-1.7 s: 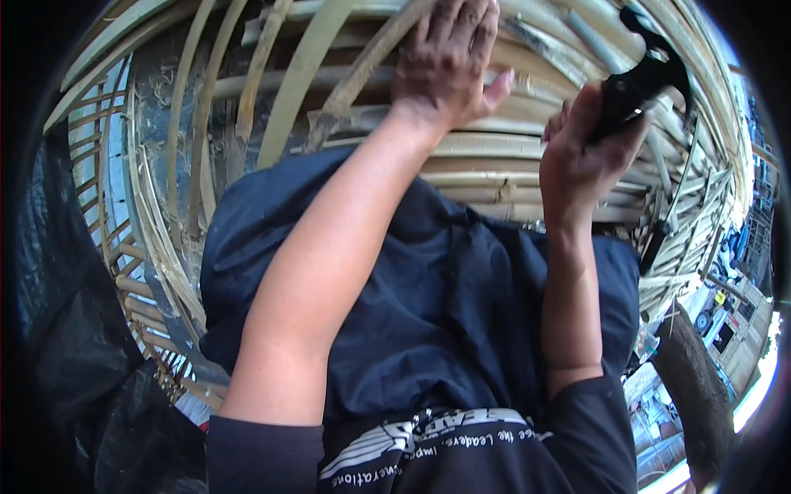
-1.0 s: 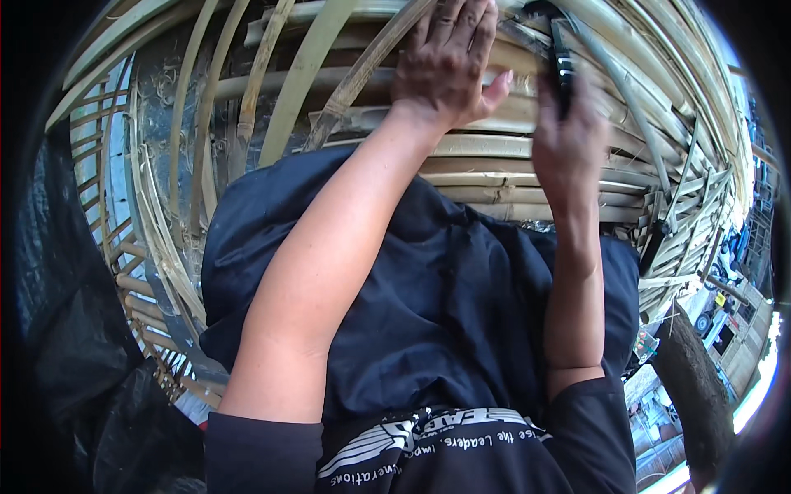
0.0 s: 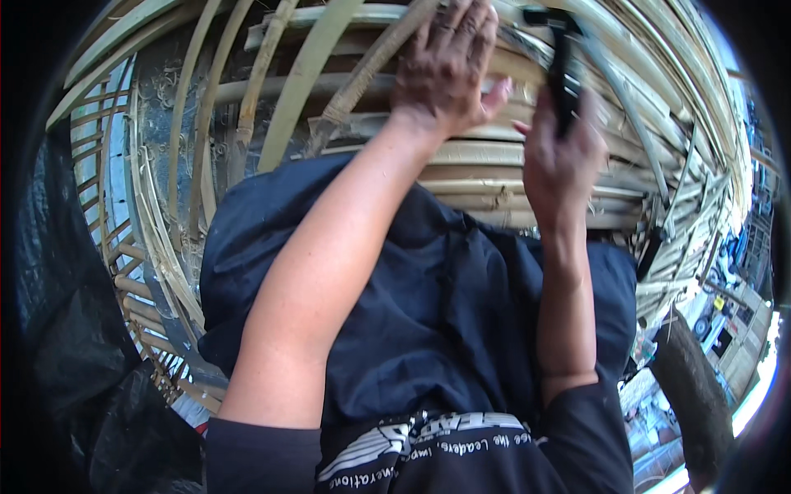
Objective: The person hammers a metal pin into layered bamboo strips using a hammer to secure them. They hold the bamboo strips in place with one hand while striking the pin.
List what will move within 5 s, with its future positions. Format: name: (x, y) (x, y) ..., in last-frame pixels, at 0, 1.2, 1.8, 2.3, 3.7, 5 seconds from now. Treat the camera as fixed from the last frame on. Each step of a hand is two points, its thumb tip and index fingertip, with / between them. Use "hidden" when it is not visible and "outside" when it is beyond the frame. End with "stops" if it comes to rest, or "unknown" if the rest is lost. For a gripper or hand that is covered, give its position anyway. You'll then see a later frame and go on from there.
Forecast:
black claw hammer: (565, 64) (630, 81) (556, 57) (576, 65) (714, 131) (615, 156)
short bamboo strip with a dark tapered end: (526, 44) (526, 44) (526, 44) (526, 44) (526, 44) (580, 78)
left hand: (501, 74)/outside (496, 61)/outside (504, 77)/(496, 4) (503, 74)/outside (503, 75)/(484, 2) (496, 20)/(490, 11)
right hand: (541, 88)/(549, 91) (568, 80)/(581, 81) (536, 75)/(550, 83) (547, 79)/(558, 78) (706, 142)/(676, 122) (597, 158)/(590, 168)

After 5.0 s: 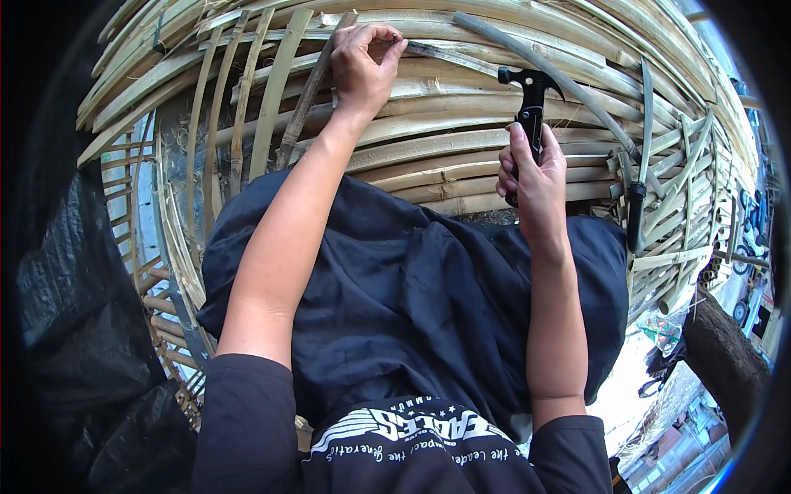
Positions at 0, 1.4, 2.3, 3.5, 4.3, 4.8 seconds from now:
black claw hammer: (531, 116) (530, 115) (571, 113) (592, 187) (586, 179) (637, 129)
short bamboo strip with a dark tapered end: (455, 58) (446, 57) (452, 59) outside outside (445, 28)
left hand: (406, 42)/(397, 37) (404, 52)/(395, 37) (380, 50)/(397, 32) outside (213, 1)/outside (362, 29)/(374, 9)
right hand: (511, 123)/(513, 137) (510, 125)/(514, 140) (549, 113)/(546, 128) (648, 125)/(631, 129) (636, 118)/(622, 121) (630, 112)/(620, 118)

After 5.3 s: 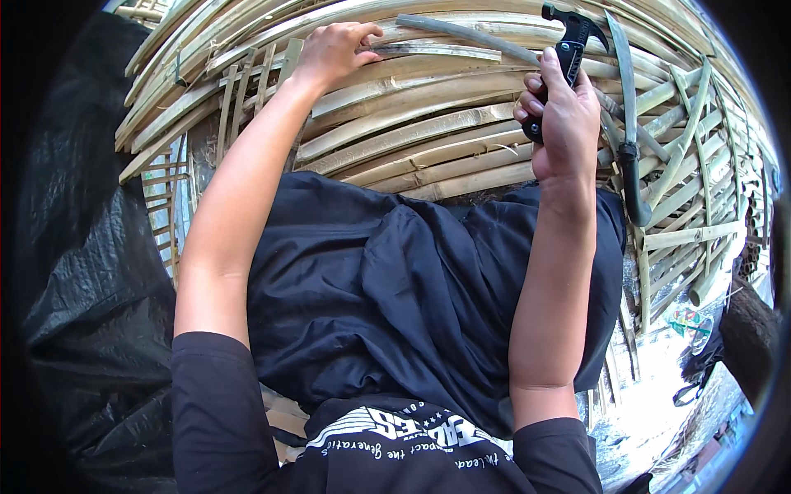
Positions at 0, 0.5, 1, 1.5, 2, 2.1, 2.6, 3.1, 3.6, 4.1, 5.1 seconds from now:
black claw hammer: (569, 59) (537, 66) (501, 74) (502, 68) (470, 81) (468, 84) (441, 33) (454, 26) (449, 26) (432, 49) (427, 66)
short bamboo strip with a dark tapered end: (433, 49) (418, 50) (418, 50) (418, 50) (418, 50) (415, 52) (404, 52) (394, 52) (389, 50) (358, 51) (358, 51)
left hand: (379, 57)/(378, 34) (313, 102)/(301, 83) (326, 121)/(258, 98) (326, 123)/(258, 105) (389, 60)/(380, 43) (390, 58)/(385, 47) (395, 53)/(389, 48) (399, 54)/(392, 55) (399, 53)/(394, 52) (393, 101)/(374, 61) (393, 93)/(374, 38)
right hand: (545, 49)/(544, 64) (515, 62)/(520, 76) (477, 75)/(486, 88) (477, 72)/(487, 86) (452, 95)/(463, 109) (452, 99)/(462, 110) (424, 41)/(437, 52) (433, 27)/(445, 36) (432, 28)/(442, 37) (423, 69)/(439, 75) (418, 83)/(430, 92)

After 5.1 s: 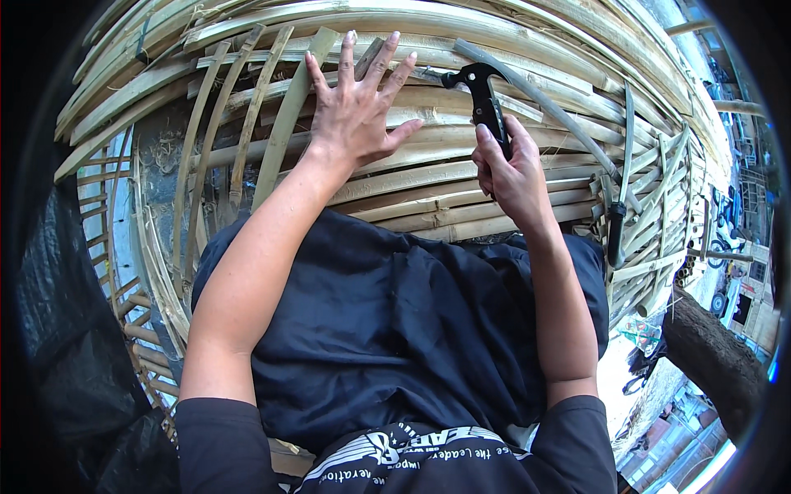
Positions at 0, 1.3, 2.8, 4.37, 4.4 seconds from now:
black claw hammer: (486, 110) (481, 76) (492, 75) (493, 61) (489, 64)
right hand: (476, 128)/(478, 137) (468, 95)/(481, 100) (481, 91)/(488, 99) (496, 70)/(484, 88) (498, 68)/(485, 85)

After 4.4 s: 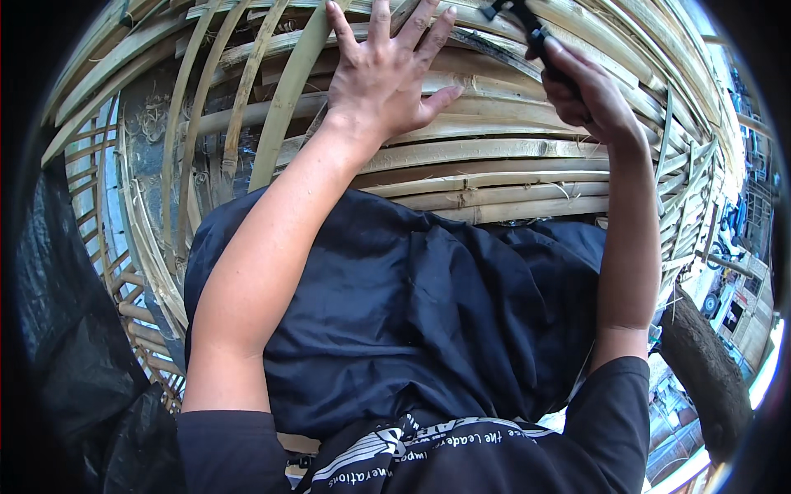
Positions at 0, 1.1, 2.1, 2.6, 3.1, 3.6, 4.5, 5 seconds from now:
black claw hammer: (539, 36) (527, 37) (541, 55) (539, 57) (531, 58) (527, 58) (531, 67) (604, 60)
right hand: (549, 42)/(531, 58) (537, 50)/(524, 66) (518, 87)/(536, 67) (519, 83)/(534, 74) (519, 76)/(532, 77) (527, 71)/(537, 76) (525, 90)/(532, 83) (598, 66)/(577, 68)

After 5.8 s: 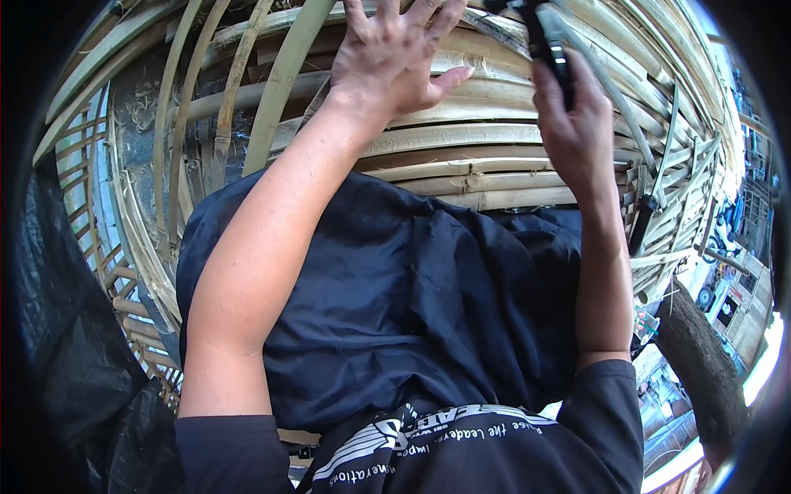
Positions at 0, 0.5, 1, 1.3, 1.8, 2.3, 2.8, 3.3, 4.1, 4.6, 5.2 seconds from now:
black claw hammer: (548, 43) (550, 50) (559, 44) (565, 47) (560, 46) (552, 49) (534, 47) (539, 46) (637, 72) (628, 76) (541, 54)
right hand: (539, 63)/(545, 62) (534, 61)/(543, 64) (549, 60)/(555, 58) (548, 63)/(557, 59) (548, 57)/(553, 52) (534, 58)/(542, 61) (533, 63)/(541, 55) (531, 63)/(536, 62) (571, 73)/(568, 79) (573, 75)/(573, 79) (531, 65)/(541, 68)

